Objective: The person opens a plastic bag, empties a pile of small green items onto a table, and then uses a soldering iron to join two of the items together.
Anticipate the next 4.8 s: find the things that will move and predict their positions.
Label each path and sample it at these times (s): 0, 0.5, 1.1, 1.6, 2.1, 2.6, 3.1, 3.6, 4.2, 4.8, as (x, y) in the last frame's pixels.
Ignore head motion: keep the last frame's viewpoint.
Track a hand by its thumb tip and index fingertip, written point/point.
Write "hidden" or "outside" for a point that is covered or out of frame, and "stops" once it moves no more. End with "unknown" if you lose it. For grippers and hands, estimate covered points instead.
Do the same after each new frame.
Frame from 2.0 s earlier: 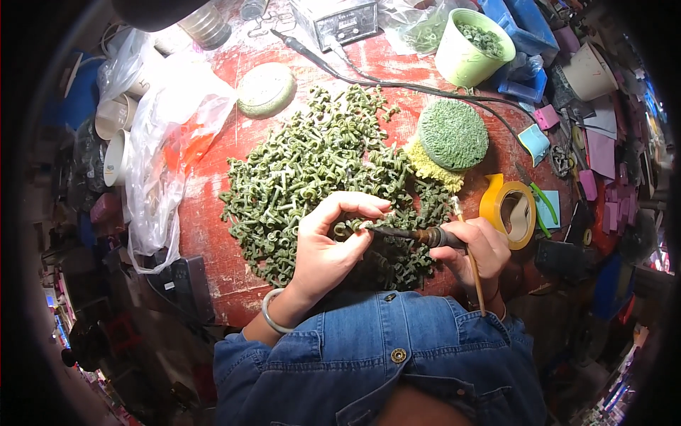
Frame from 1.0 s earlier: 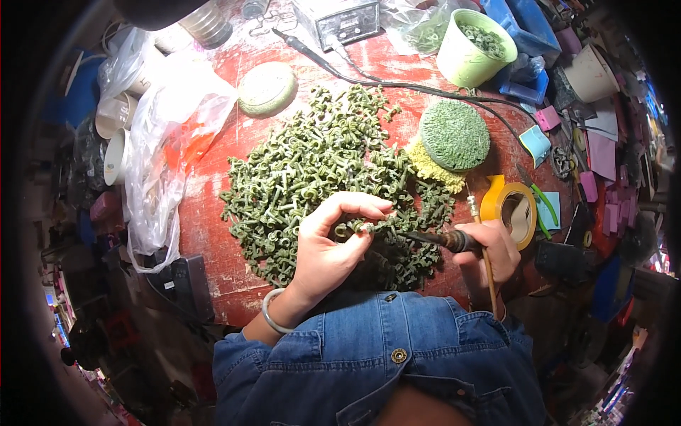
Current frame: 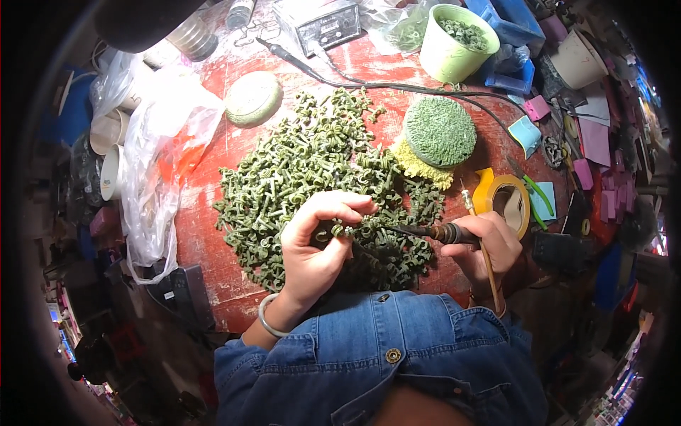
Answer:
soldering iron: (443, 233) (438, 230) (486, 232) (464, 213) (403, 197) (447, 202) (427, 228) (458, 196) (501, 227) (452, 195)
wooden-handled craft knife: (484, 253) (481, 251) (457, 229) (491, 226) (438, 233) (464, 241) (456, 256) (485, 235) (508, 236) (488, 235)
handful of small green pieces: (334, 230) (333, 229) (351, 230) (346, 227) (345, 230) (342, 235) (356, 235) (345, 221) (354, 226) (348, 233)
left hand: (349, 226)/(354, 220) (351, 222)/(353, 217) (373, 237)/(365, 222) (355, 229)/(352, 205) (323, 198)/(353, 200) (353, 220)/(361, 211) (377, 238)/(371, 228) (364, 234)/(352, 223) (378, 242)/(378, 209) (362, 237)/(377, 225)
right hand: (430, 251)/(456, 226) (429, 245)/(455, 224) (426, 237)/(423, 222) (443, 205)/(443, 196) (406, 218)/(425, 202) (414, 222)/(438, 210) (404, 240)/(429, 218) (464, 212)/(478, 201) (458, 222)/(451, 197) (454, 212)/(469, 195)

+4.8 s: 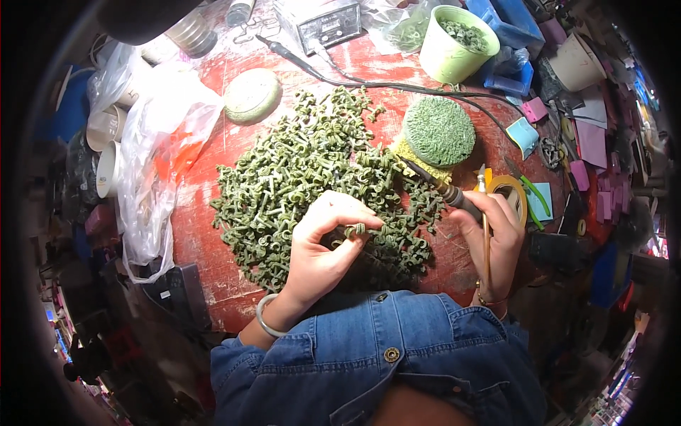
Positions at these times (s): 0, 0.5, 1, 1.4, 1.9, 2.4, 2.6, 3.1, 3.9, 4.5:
soldering iron: (451, 195) (448, 225) (441, 230) (447, 213) (433, 227) (424, 229) (424, 229) (426, 231) (457, 216) (476, 227)
wooden-handled craft knife: (486, 234) (485, 249) (481, 254) (480, 241) (468, 246) (462, 248) (462, 248) (464, 247) (483, 238) (472, 224)
handful of small green pieces: (347, 232) (342, 230) (339, 230) (336, 223) (329, 221) (330, 222) (330, 222) (330, 222) (338, 225) (358, 229)
left hand: (361, 236)/(377, 224) (351, 233)/(370, 219) (350, 230)/(364, 218) (350, 226)/(356, 214) (343, 223)/(345, 210) (342, 224)/(347, 213) (344, 224)/(348, 214) (344, 224)/(348, 214) (359, 231)/(357, 215) (379, 241)/(386, 205)
right hand: (453, 211)/(468, 195) (439, 245)/(460, 221) (432, 249)/(455, 224) (436, 228)/(459, 213) (428, 242)/(445, 223) (419, 246)/(441, 223) (417, 244)/(440, 224) (419, 248)/(442, 224) (451, 239)/(463, 194) (424, 230)/(421, 209)

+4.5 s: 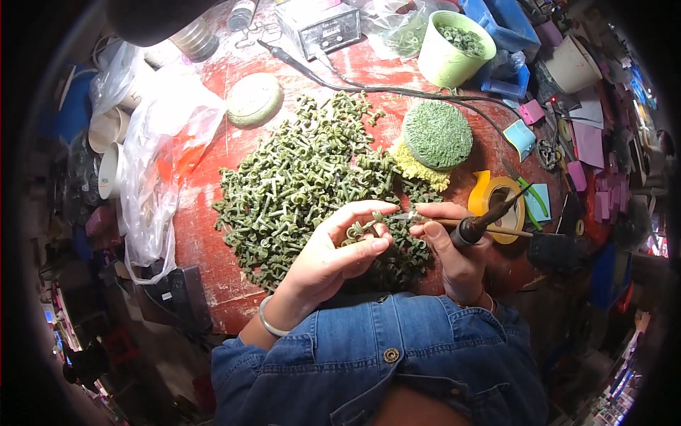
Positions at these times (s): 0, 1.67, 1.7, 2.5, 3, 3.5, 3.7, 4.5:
soldering iron: (475, 227) (448, 249) (450, 250) (448, 251) (442, 252) (441, 250) (458, 249) (393, 192)
wooden-handled craft knife: (470, 225) (459, 238) (459, 238) (459, 238) (460, 241) (457, 237) (467, 236) (429, 225)
handful of small green pieces: (359, 230) (352, 239) (352, 239) (351, 241) (350, 239) (351, 238) (347, 242) (344, 226)
left hand: (380, 242)/(386, 206) (353, 219)/(371, 215) (353, 219)/(371, 215) (352, 218)/(371, 217) (351, 216)/(369, 208) (351, 216)/(370, 211) (349, 213)/(369, 207) (369, 225)/(370, 225)
right hand: (423, 231)/(420, 211) (407, 241)/(417, 224) (407, 242)/(416, 225) (409, 239)/(417, 225) (410, 237)/(417, 222) (409, 237)/(416, 222) (419, 229)/(428, 213) (391, 202)/(407, 191)

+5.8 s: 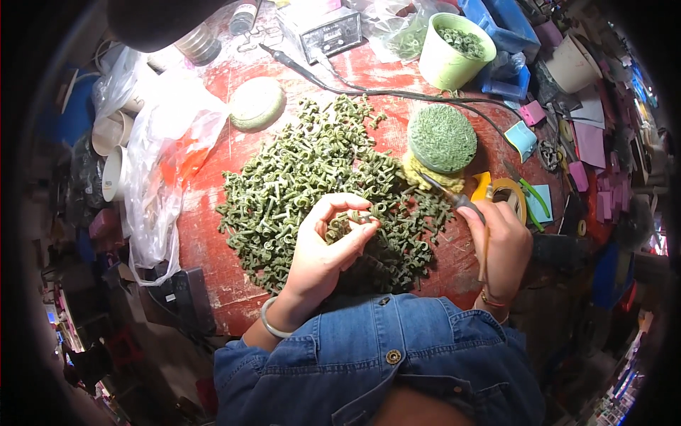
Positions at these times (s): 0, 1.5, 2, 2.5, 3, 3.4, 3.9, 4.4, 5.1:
soldering iron: (460, 200) (457, 255) (483, 237) (443, 266) (465, 202) (436, 234) (448, 224) (461, 199) (430, 258)
wooden-handled craft knife: (486, 234) (470, 245) (485, 230) (463, 251) (492, 245) (477, 256) (484, 249) (494, 236) (469, 248)
handful of small green pieces: (344, 225) (358, 229) (354, 236) (366, 247) (352, 231) (352, 232) (350, 234) (350, 231) (361, 242)
left hand: (373, 227)/(363, 205) (379, 237)/(385, 214) (387, 244)/(386, 224) (382, 248)/(384, 233) (380, 237)/(379, 222) (381, 237)/(378, 223) (378, 237)/(378, 223) (381, 235)/(377, 222) (378, 241)/(380, 230)
right hand: (464, 211)/(477, 207) (414, 241)/(418, 222) (441, 228)/(437, 216) (417, 246)/(415, 234) (470, 216)/(483, 205) (431, 250)/(451, 227) (441, 236)/(460, 218) (457, 214)/(475, 197) (418, 241)/(416, 228)

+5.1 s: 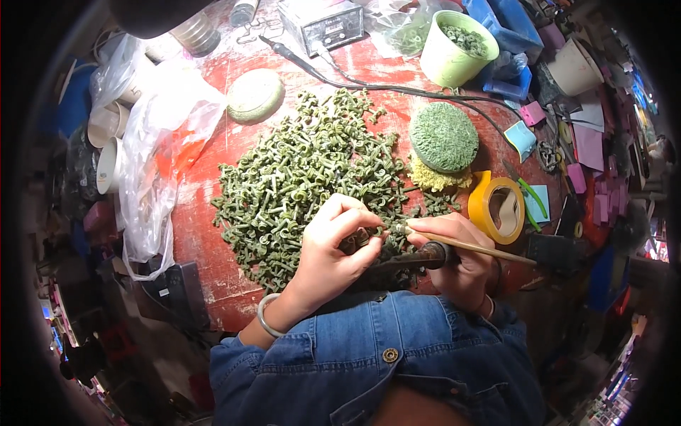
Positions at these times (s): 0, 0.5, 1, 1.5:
soldering iron: (429, 256) (433, 246) (464, 229) (465, 211)
wooden-handled craft knife: (468, 246) (470, 241) (473, 219) (482, 213)
left hand: (375, 237)/(378, 226) (377, 239)/(376, 229) (377, 234)/(379, 224) (354, 218)/(354, 215)
right hand: (417, 237)/(415, 224) (421, 233)/(421, 220) (423, 232)/(425, 222) (435, 209)/(431, 197)

